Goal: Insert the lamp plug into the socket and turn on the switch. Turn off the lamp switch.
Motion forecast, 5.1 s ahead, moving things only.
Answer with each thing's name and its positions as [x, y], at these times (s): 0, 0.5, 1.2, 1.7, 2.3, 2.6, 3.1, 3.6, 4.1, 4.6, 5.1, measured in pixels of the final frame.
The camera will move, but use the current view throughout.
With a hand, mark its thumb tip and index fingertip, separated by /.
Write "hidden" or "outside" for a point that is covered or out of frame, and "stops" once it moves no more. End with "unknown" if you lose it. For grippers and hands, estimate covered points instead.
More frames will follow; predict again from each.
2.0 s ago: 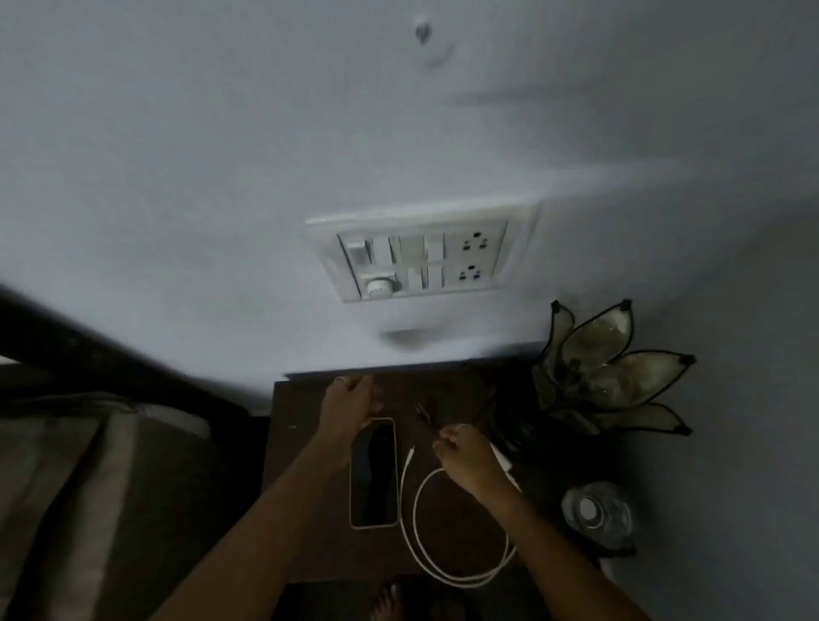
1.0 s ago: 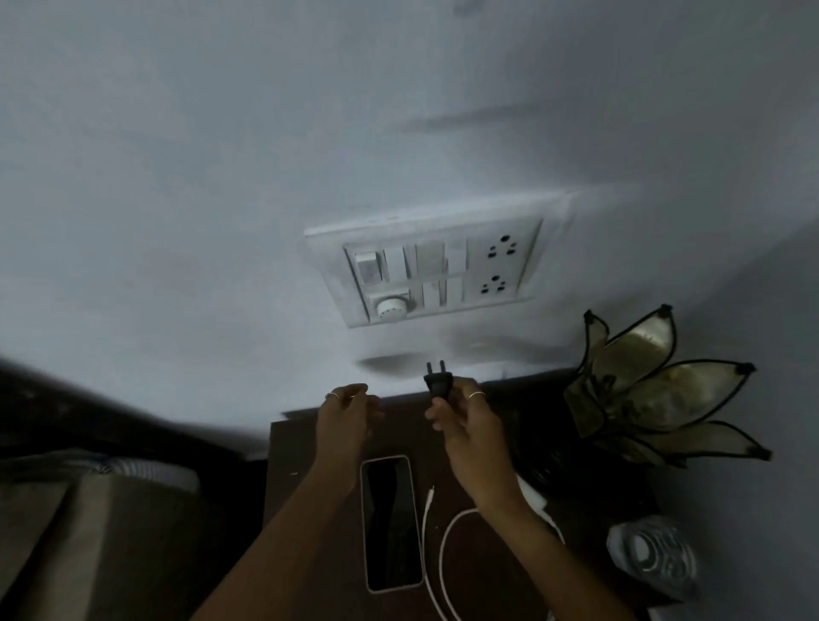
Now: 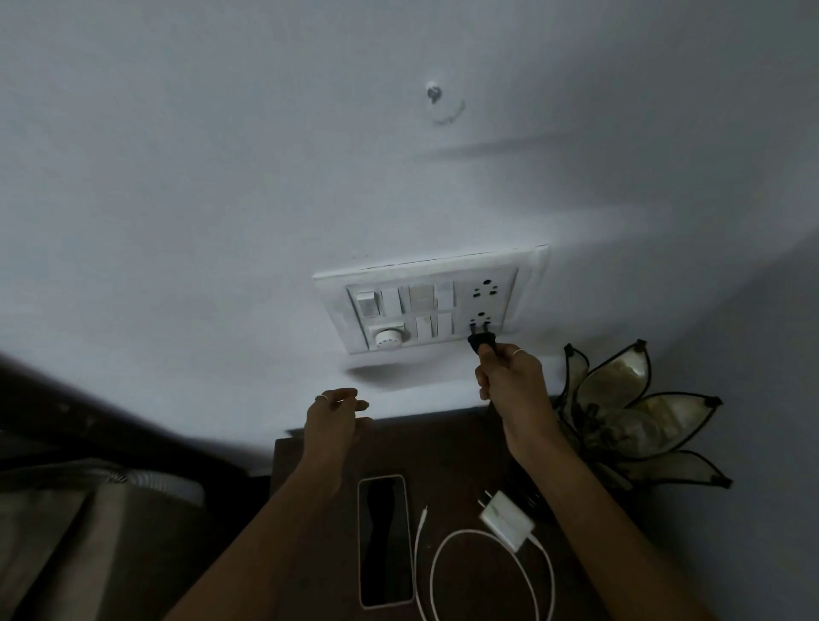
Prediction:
left hand: [347, 402]/[355, 391] [356, 403]/[363, 391] [362, 397]/[369, 387] [362, 395]/[369, 387] [369, 401]/[376, 395] [364, 407]/[371, 399] [340, 414]/[348, 405] [316, 398]/[326, 403] [265, 320]/[285, 324] outside unknown
right hand: [481, 346]/[472, 353] [482, 347]/[472, 342] [477, 346]/[470, 341] [479, 340]/[470, 331] [480, 331]/[464, 346] [482, 330]/[464, 343] [430, 362]/[433, 338] [440, 355]/[431, 340] [490, 350]/[475, 340] [328, 230]/[323, 217] unknown

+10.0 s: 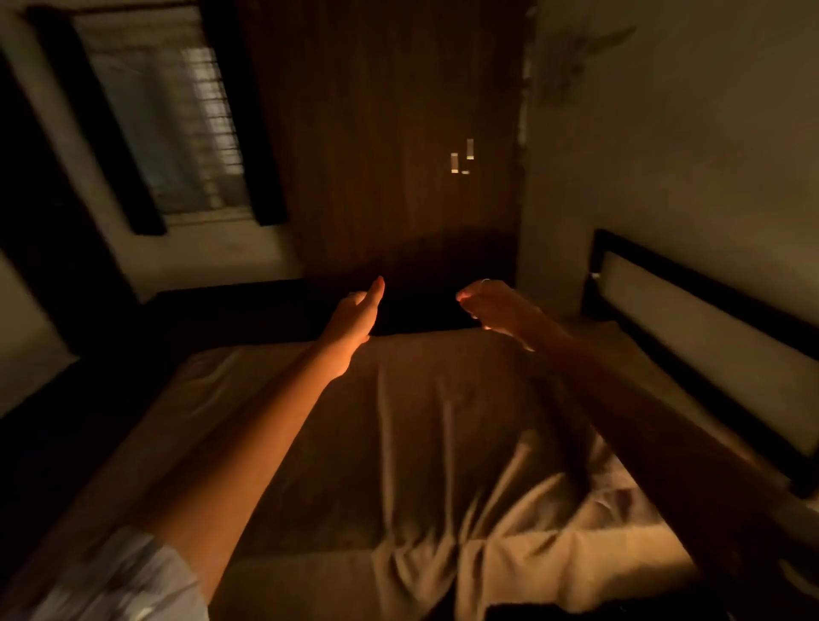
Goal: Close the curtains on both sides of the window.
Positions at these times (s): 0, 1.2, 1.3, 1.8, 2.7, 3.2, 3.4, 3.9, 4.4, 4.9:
left hand: [385, 280]/[381, 295] outside outside outside outside outside outside outside/[2, 193] [62, 176]/[68, 182] [116, 169]/[119, 172]
right hand: [464, 302]/[458, 298] outside outside outside outside outside outside [37, 194]/[46, 192] [90, 184]/[93, 181] [137, 177]/[140, 175]

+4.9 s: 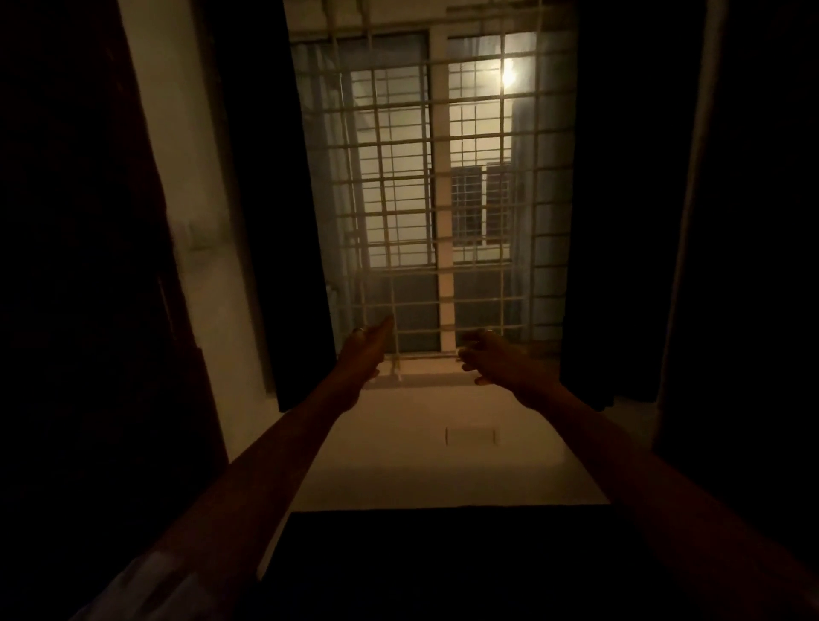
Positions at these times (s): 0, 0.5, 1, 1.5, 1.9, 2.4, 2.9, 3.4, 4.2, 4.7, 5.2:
dark blue curtain panel: [275, 205] [275, 205] [275, 205] [291, 207] [301, 206] [344, 194] [417, 189] [408, 190] [452, 186] stops
dark blue curtain panel: [627, 198] [627, 198] [627, 198] [627, 198] [627, 198] [627, 198] [627, 198] [627, 198] [627, 198] [627, 198] [597, 180]
left hand: [392, 316]/[389, 325] [372, 271]/[374, 280] [320, 245]/[318, 249] [297, 227]/[294, 224] [316, 212]/[307, 201] [367, 169]/[350, 155] [454, 162]/[441, 147] [480, 173]/[470, 153] [540, 191]/[535, 176] [597, 178]/[586, 157] [577, 162]/[586, 134]
right hand: [455, 345]/[455, 333] [412, 285]/[410, 281] [349, 270]/[349, 266] [300, 246]/[315, 237] [325, 236]/[323, 239] [429, 194]/[425, 198] [543, 203]/[545, 210] [482, 233]/[476, 238] [561, 242]/[570, 238] [587, 239]/[608, 234] [552, 230]/[555, 230]

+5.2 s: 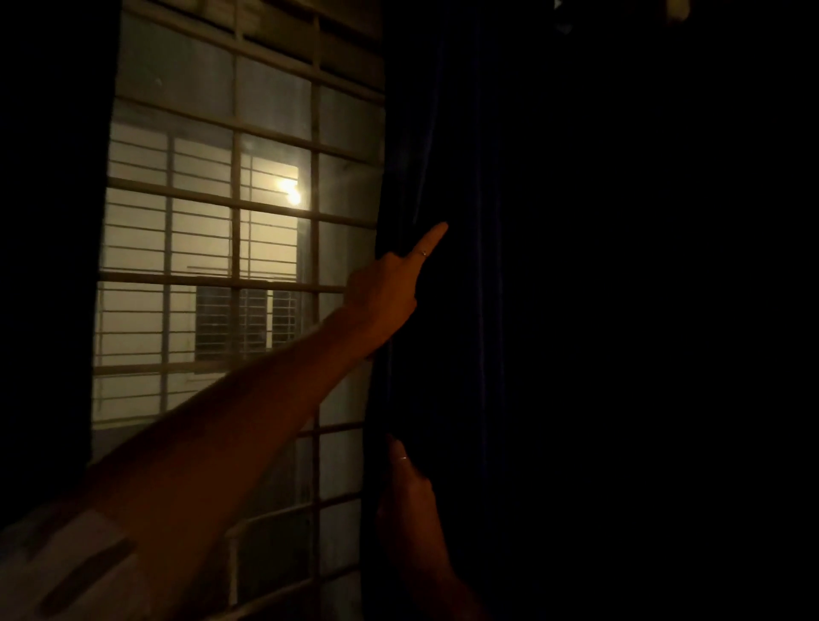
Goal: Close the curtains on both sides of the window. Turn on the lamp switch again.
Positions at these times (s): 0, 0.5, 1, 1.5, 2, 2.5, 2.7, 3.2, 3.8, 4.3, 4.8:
dark blue curtain panel: [454, 327] [255, 356] [47, 406] [204, 428] [204, 428] hidden hidden hidden hidden hidden hidden
left hand: [416, 284]/[432, 222] [58, 134]/[55, 118] outside outside [391, 569]/[397, 535] unknown
right hand: [369, 460]/[372, 443] [172, 443]/[164, 358] outside outside outside unknown

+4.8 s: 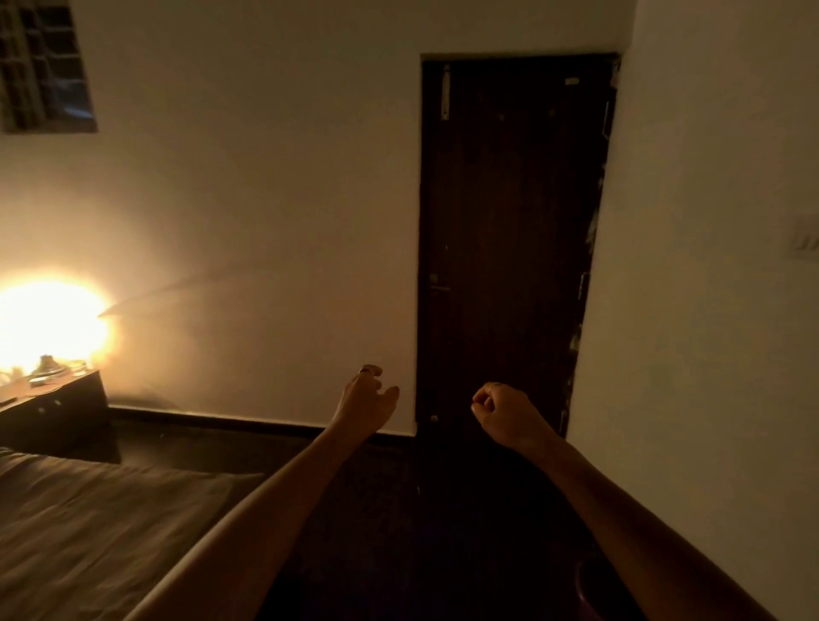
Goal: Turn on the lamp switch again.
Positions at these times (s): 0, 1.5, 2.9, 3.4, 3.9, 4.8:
left hand: [394, 382]/[379, 368] [337, 269]/[328, 268] [172, 268]/[161, 271] [112, 268]/[104, 271] [71, 271]/[59, 276] outside
right hand: [471, 397]/[470, 396] [363, 277]/[363, 279] [191, 273]/[188, 274] [139, 273]/[137, 275] [94, 274]/[92, 276] [8, 288]/[6, 291]

